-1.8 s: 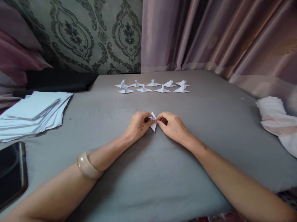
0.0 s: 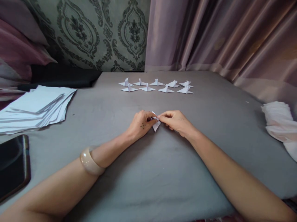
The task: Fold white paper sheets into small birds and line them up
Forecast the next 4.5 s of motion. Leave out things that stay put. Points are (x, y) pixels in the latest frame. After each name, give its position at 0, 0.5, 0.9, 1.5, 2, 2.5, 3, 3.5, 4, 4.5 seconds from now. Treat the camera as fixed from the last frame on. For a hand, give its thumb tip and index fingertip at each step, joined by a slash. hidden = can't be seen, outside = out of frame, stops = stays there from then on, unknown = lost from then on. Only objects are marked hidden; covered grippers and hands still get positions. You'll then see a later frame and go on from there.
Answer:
small white folded paper bird: (156, 122) (156, 122) (157, 122) (157, 121) (157, 121) (148, 113) (124, 100) (124, 100) (118, 97) (112, 89)
left hand: (156, 120)/(158, 120) (156, 120)/(159, 120) (157, 120)/(159, 121) (156, 120)/(159, 122) (155, 120)/(158, 121) (147, 110)/(148, 112) (127, 103)/(120, 97) (123, 101)/(120, 102) (116, 99)/(116, 100) (110, 90)/(109, 92)
right hand: (158, 118)/(158, 120) (157, 118)/(160, 120) (158, 119)/(161, 121) (160, 120)/(164, 121) (159, 119)/(162, 120) (162, 117)/(164, 118) (163, 116)/(163, 119) (162, 117)/(161, 120) stops

